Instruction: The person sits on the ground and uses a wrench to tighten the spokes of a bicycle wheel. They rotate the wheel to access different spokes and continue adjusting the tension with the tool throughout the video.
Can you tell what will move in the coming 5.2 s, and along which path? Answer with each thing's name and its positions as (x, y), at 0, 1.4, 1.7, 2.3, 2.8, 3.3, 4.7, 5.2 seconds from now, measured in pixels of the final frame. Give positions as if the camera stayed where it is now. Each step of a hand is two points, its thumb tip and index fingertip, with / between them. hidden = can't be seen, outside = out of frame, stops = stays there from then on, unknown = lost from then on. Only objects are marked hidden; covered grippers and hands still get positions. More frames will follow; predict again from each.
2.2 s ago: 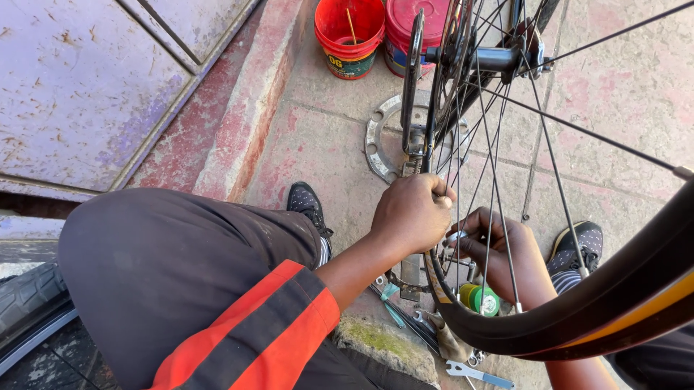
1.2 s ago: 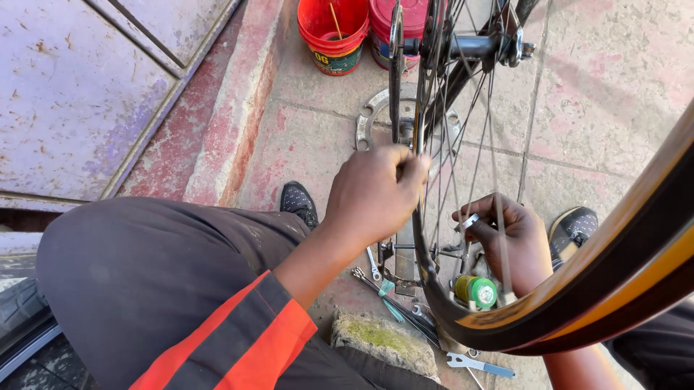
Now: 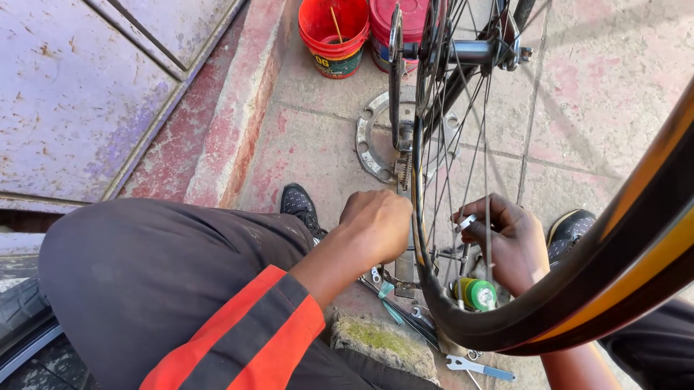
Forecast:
black and orange bicycle wheel: (510, 167) (507, 166) (508, 167) (504, 165) (505, 167) (502, 167) (497, 168) (494, 168)
left hand: (388, 232)/(387, 238) (387, 227)/(385, 236) (386, 240)/(385, 247) (376, 256)/(378, 258) (421, 183)/(423, 171) (427, 164)/(436, 188) (453, 142)/(467, 122) (454, 136)/(474, 102)

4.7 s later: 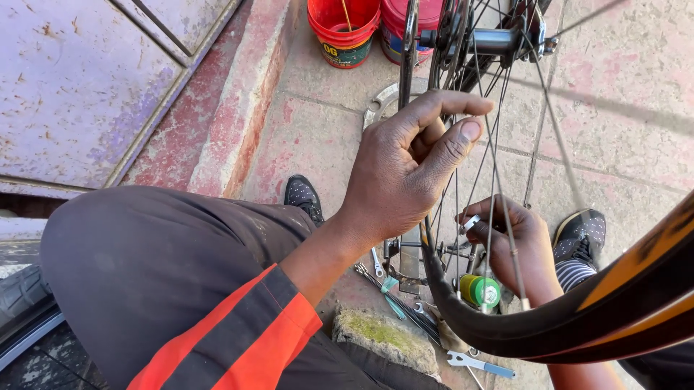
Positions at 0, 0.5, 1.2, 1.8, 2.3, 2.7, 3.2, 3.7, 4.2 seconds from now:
small silver spoke wrench: (470, 223) (469, 222) (469, 223) (468, 224) (467, 228) (466, 229) (468, 227) (464, 230) (458, 234)
left hand: (473, 133)/(489, 112) (475, 126)/(497, 90) (452, 160)/(457, 157) (442, 154)/(451, 160) (453, 163)/(450, 165) (444, 168)/(448, 169) (443, 170)/(444, 174) (443, 175)/(446, 176) (458, 171)/(453, 194)
right hand: (475, 230)/(469, 219) (474, 228)/(470, 221) (475, 227)/(465, 219) (472, 229)/(469, 214) (458, 227)/(458, 217) (461, 227)/(458, 218) (461, 228)/(459, 217) (460, 229)/(456, 219) (448, 235)/(452, 225)

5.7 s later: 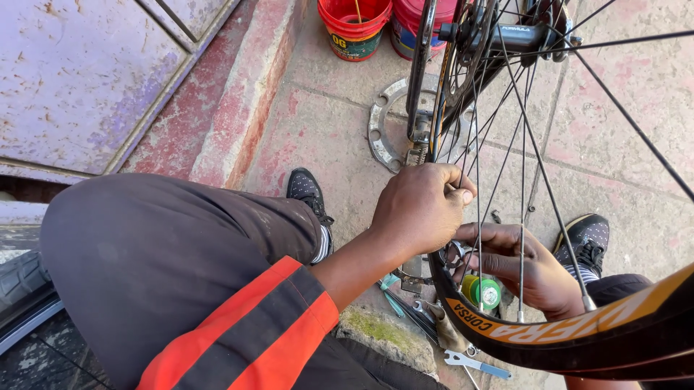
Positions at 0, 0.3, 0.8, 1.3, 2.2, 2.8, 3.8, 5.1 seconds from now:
small silver spoke wrench: (453, 252) (452, 254) (451, 252) (452, 246) (464, 241) (464, 239) (458, 251) (456, 251)
left hand: (461, 193)/(464, 204) (462, 194)/(464, 203) (463, 200)/(471, 205) (464, 195)/(466, 201) (456, 193)/(458, 205) (466, 210)/(457, 189) (477, 214)/(467, 199) (471, 210)/(464, 196)
right hand: (472, 264)/(449, 243) (466, 265)/(445, 242) (455, 261)/(447, 238) (452, 260)/(457, 244) (464, 255)/(459, 237) (457, 244)/(463, 224) (453, 261)/(458, 247) (428, 257)/(448, 247)

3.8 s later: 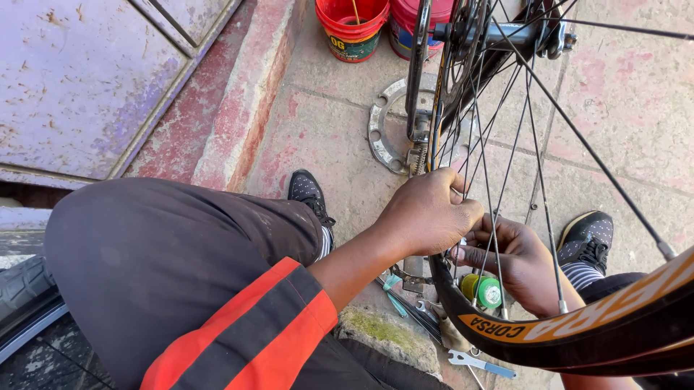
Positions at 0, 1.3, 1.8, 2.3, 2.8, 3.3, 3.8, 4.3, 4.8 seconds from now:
left hand: (474, 211)/(464, 197) (468, 207)/(461, 193) (463, 200)/(460, 205) (450, 165)/(443, 162) (467, 190)/(466, 193) (465, 187)/(464, 193) (466, 189)/(465, 197) (464, 198)/(465, 196) (462, 197)/(466, 199)
right hand: (451, 259)/(456, 244) (427, 255)/(446, 245) (465, 245)/(465, 241) (467, 253)/(454, 233) (457, 260)/(449, 249) (466, 250)/(458, 231) (448, 250)/(455, 239) (434, 255)/(461, 256) (445, 257)/(445, 247)

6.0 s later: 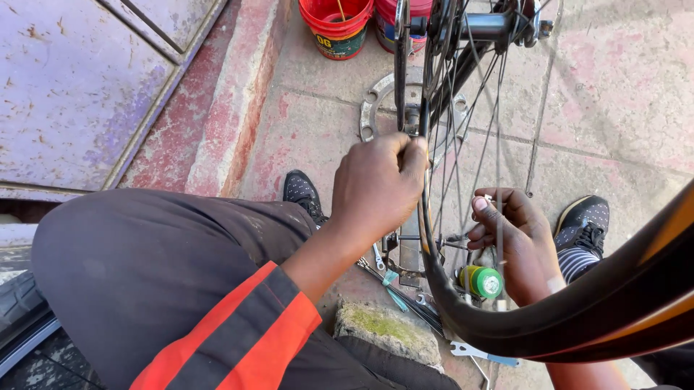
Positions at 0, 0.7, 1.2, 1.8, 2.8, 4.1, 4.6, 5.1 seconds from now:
black and orange bicycle wheel: (516, 155) (514, 155) (509, 155) (509, 155) (513, 156) (502, 160) (508, 158) (515, 164)
left hand: (417, 145)/(415, 174) (442, 169)/(446, 165) (466, 150)/(472, 145) (454, 167)/(454, 162) (416, 169)/(442, 169) (464, 147)/(466, 95) (405, 193)/(402, 193) (381, 237)/(381, 235)
right hand: (474, 201)/(478, 196) (474, 202)/(475, 198) (475, 207)/(470, 201) (477, 208)/(472, 201) (471, 205)/(473, 204) (475, 210)/(467, 206) (474, 210)/(467, 208) (473, 214)/(468, 212)

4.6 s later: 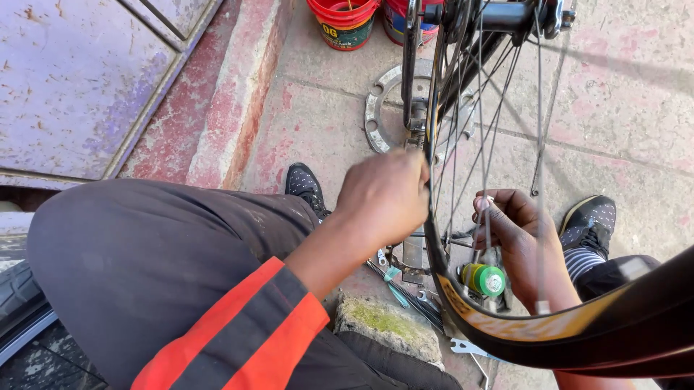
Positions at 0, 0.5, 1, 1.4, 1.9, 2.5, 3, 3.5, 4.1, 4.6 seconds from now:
small silver spoke wrench: (487, 202) (488, 205) (622, 144) (624, 122) (633, 102) (596, 131) (609, 138) (596, 160) (547, 182) hidden
left hand: (415, 185)/(412, 185) (388, 229)/(387, 228) (398, 222)/(397, 222) (390, 233)/(388, 229) (397, 241)/(399, 242) (428, 165)/(443, 150) (447, 161)/(484, 168) (446, 126)/(456, 107) (436, 127)/(431, 141) (461, 136)/(455, 165)
right hand: (485, 204)/(477, 202) (484, 208)/(479, 207) (656, 126)/(641, 112) (678, 112)/(631, 93) outside/(636, 64) (654, 111)/(613, 101) (662, 130)/(623, 109) (636, 143)/(610, 137) (574, 169)/(554, 165) (497, 215)/(493, 208)

